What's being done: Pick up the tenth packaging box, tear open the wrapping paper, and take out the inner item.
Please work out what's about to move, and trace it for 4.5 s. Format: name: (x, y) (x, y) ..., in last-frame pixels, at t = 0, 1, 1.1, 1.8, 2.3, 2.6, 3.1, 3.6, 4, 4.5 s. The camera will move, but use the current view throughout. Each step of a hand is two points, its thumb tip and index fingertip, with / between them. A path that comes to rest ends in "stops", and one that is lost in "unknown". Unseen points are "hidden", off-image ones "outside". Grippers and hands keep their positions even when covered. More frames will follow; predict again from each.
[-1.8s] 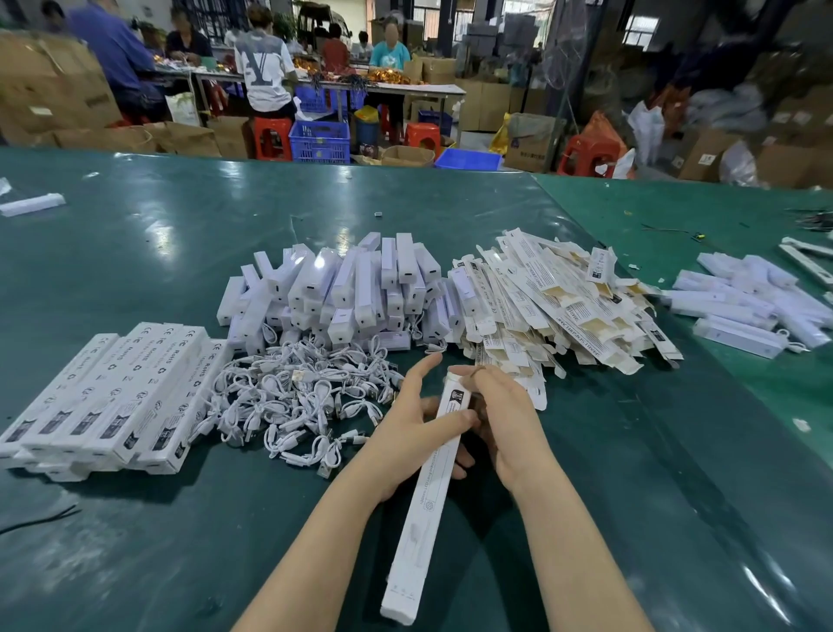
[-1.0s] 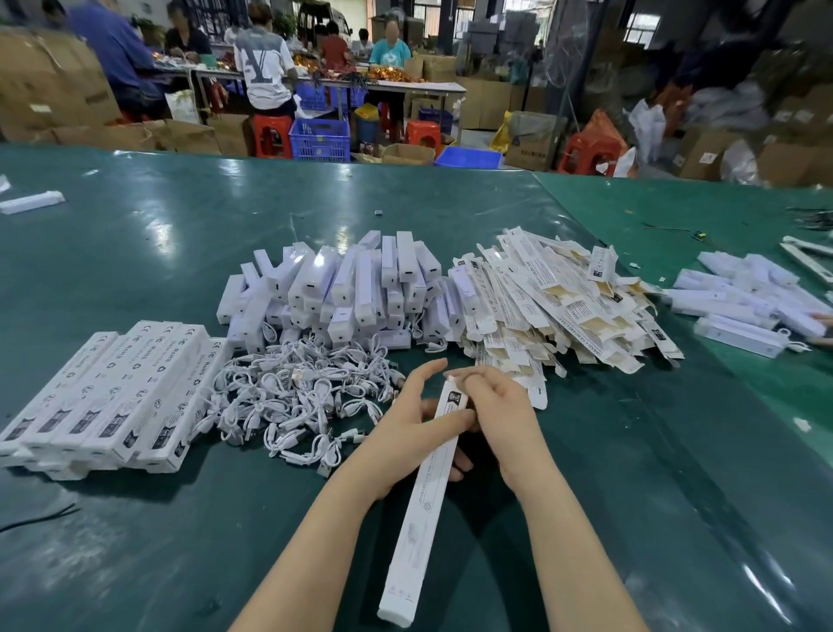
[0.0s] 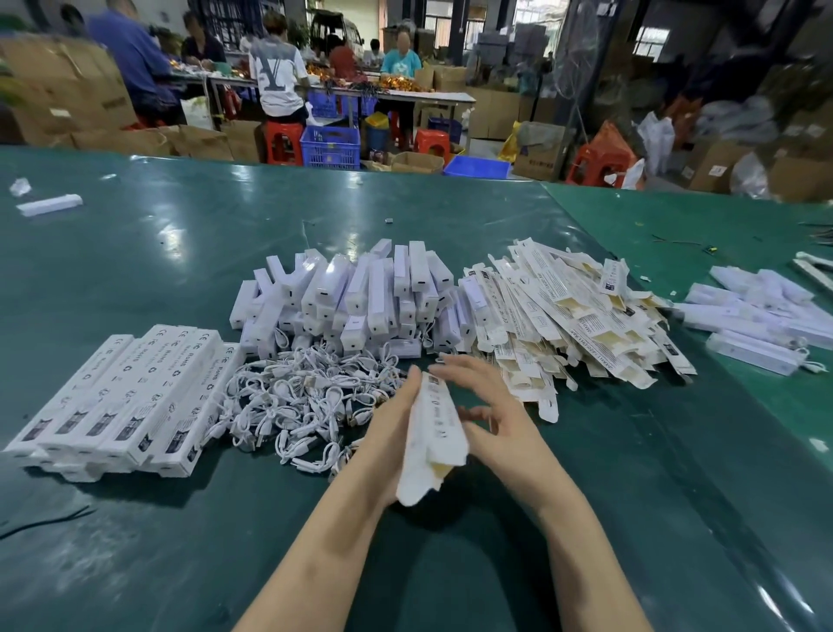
long white packaging box: (431, 437) (432, 390) (433, 392) (444, 401) (447, 422) (446, 425) (460, 432) (452, 426) (445, 414) (428, 418)
white light bar: (476, 298) (477, 298) (475, 296) (527, 330) (543, 336) (547, 340) (556, 354) (541, 347) hidden hidden
left hand: (432, 365)/(460, 386) (456, 386)/(448, 371) (459, 391)/(451, 373) (465, 387)/(467, 366) (475, 410)/(480, 385) (474, 414)/(477, 393) (482, 434)/(488, 406) (472, 419)/(482, 403) (462, 398)/(474, 376) (453, 382)/(436, 340)
right hand: (443, 426)/(425, 374) (482, 305)/(495, 285) (470, 304)/(493, 284) (570, 312)/(556, 319) (603, 308)/(576, 307) (603, 311)/(579, 309) (604, 309)/(598, 309) (583, 311)/(578, 312) (496, 336)/(481, 356) (468, 342)/(458, 346)

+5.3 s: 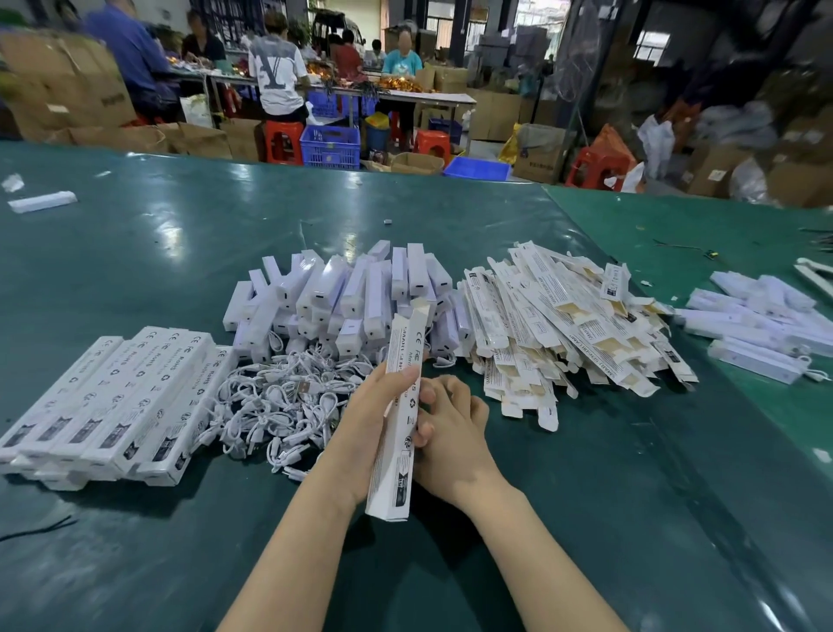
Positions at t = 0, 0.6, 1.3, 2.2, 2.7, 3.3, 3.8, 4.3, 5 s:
long white packaging box: (398, 412) (407, 415) (416, 420) (440, 461) (427, 470) (429, 479) (431, 480) (428, 486) (436, 445)
coiled white USB cable: hidden (466, 369) (451, 385) (520, 395) hidden hidden hidden hidden hidden
left hand: (423, 373)/(430, 360) (441, 379)/(429, 357) (447, 401)/(431, 376) (478, 420)/(483, 391) (462, 414)/(458, 377) (475, 425)/(449, 374) (480, 432)/(459, 366) (469, 429)/(450, 381) (462, 395)/(478, 414)
right hand: (395, 433)/(386, 390) (480, 381)/(467, 383) (434, 372)/(435, 375) (487, 360)/(471, 381) (442, 376)/(445, 383) (462, 378)/(455, 370) (467, 385)/(447, 380) (454, 389)/(443, 396) (472, 374)/(459, 360)

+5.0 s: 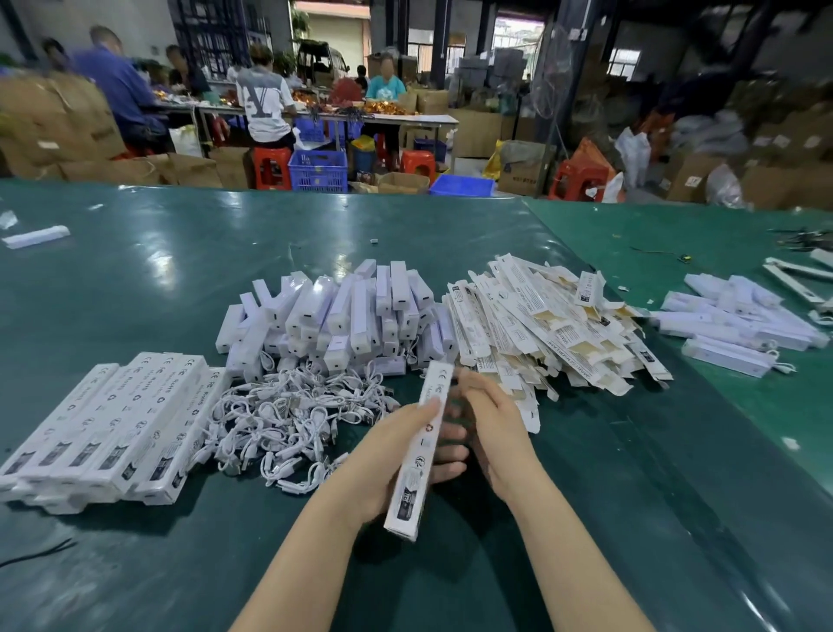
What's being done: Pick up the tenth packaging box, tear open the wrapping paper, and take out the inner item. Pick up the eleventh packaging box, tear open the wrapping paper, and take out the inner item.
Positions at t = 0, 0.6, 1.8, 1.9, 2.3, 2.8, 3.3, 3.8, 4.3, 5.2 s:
long white packaging box: (420, 450) (334, 448) (154, 423) (150, 425) (163, 418) stops
long white packaging box: hidden hidden hidden hidden hidden hidden (534, 322) (540, 321) (512, 340) (419, 471)
left hand: (444, 401)/(460, 419) (377, 412)/(355, 401) (195, 383)/(178, 364) (184, 399)/(174, 359) (202, 384)/(152, 373) (333, 368)/(310, 322) (431, 423)/(436, 377) (422, 428)/(436, 393) (399, 410)/(404, 389) (449, 432)/(453, 386)
right hand: (454, 382)/(441, 370) (378, 380)/(353, 369) (349, 413)/(332, 405) (346, 414)/(328, 410) (342, 420)/(323, 418) (411, 375)/(398, 370) (571, 375)/(577, 342) (592, 379)/(586, 363) (520, 346)/(510, 346) (446, 403)/(458, 372)

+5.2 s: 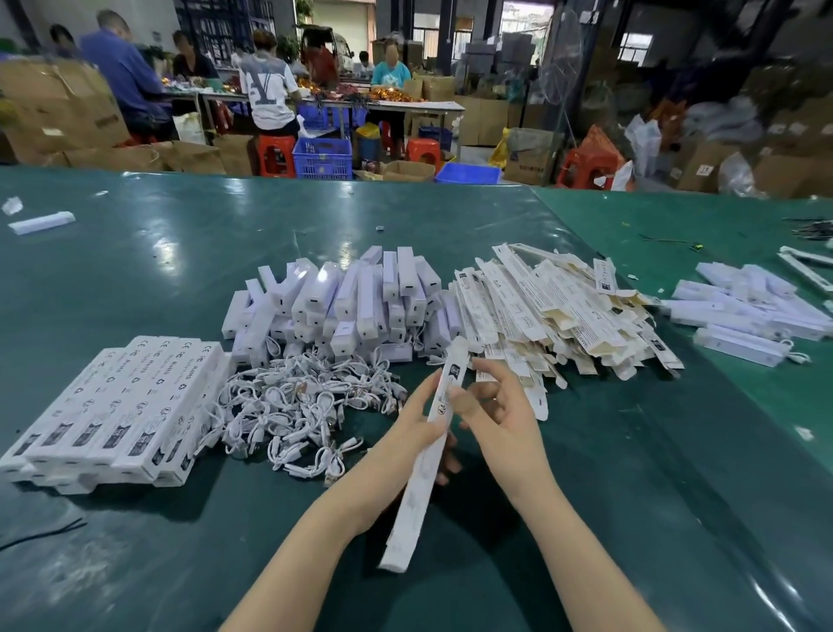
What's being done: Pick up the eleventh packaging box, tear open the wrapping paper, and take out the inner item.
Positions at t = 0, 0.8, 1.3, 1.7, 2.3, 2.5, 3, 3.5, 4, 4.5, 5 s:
long white packaging box: (427, 456) (470, 502) (419, 507) (414, 513) (420, 520) (425, 520) (420, 523) (408, 477) (418, 367) (389, 401) (391, 402)
left hand: (457, 418)/(461, 372) (461, 404)/(465, 371) (437, 406)/(450, 389) (436, 408)/(452, 400) (441, 408)/(438, 397) (446, 414)/(440, 391) (455, 426)/(445, 391) (408, 385)/(412, 374) (415, 374)/(418, 374) (416, 388)/(401, 370) (420, 394)/(406, 360)
right hand: (455, 388)/(467, 357) (462, 383)/(448, 374) (445, 389)/(443, 393) (448, 387)/(442, 379) (447, 391)/(437, 391) (450, 397)/(433, 397) (444, 400)/(440, 410) (434, 434)/(419, 390) (413, 420)/(427, 412) (435, 311)/(443, 309) (409, 267)/(430, 250)

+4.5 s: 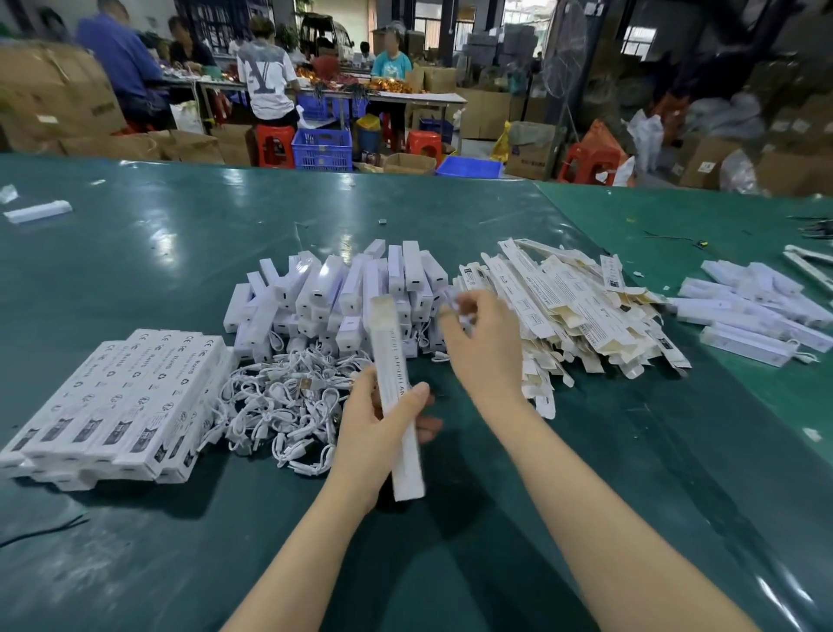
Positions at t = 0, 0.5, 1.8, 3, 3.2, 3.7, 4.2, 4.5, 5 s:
long white packaging box: (396, 399) (398, 400) (393, 416) (428, 458) (418, 454) (372, 402) (400, 391) (402, 396) (404, 430)
white light bar: (413, 265) (410, 259) (457, 420) (521, 358) hidden hidden hidden hidden hidden
coiled white USB cable: hidden hidden hidden hidden hidden (401, 407) (428, 379) (446, 360) (452, 404)
left hand: (423, 385)/(408, 367) (428, 392)/(412, 356) (427, 396)/(417, 380) (460, 421)/(474, 410) (450, 410)/(465, 409) (372, 356)/(400, 364) (430, 395)/(416, 352) (426, 381)/(424, 359) (438, 404)/(442, 390)
right hand: (442, 307)/(450, 305) (415, 261)/(437, 244) (459, 421)/(454, 397) (529, 339)/(549, 319) (463, 370)/(458, 380) (395, 412)/(409, 388) (401, 433)/(396, 410) (443, 366)/(449, 372) (454, 385)/(439, 348)

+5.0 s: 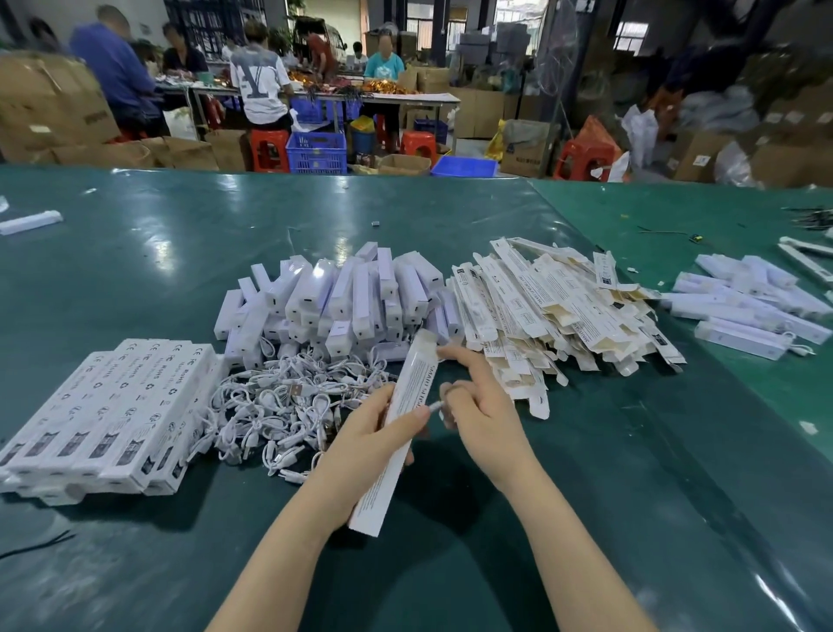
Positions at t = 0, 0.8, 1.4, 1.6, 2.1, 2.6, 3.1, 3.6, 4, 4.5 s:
long white packaging box: (394, 435) (392, 432) (390, 423) (386, 421) (391, 438) (404, 469) (401, 475) (402, 476) (405, 482) (406, 483)
coiled white USB cable: (442, 408) (430, 393) (440, 392) (424, 386) (457, 398) (490, 373) (459, 380) (460, 379) (465, 393) (473, 400)
left hand: (428, 408)/(432, 393) (414, 394)/(415, 388) (431, 417)/(407, 385) (426, 409)/(403, 384) (431, 423)/(418, 399) (442, 432)/(454, 428) (445, 434)/(458, 426) (449, 440)/(459, 435) (453, 450)/(464, 437) (450, 449)/(465, 439)
right hand: (445, 388)/(428, 352) (445, 366)/(427, 360) (430, 386)/(434, 379) (424, 378)/(424, 374) (449, 363)/(443, 354) (471, 357)/(482, 354) (466, 366)/(455, 366) (469, 370)/(469, 363) (464, 375)/(463, 363) (465, 382)/(460, 375)

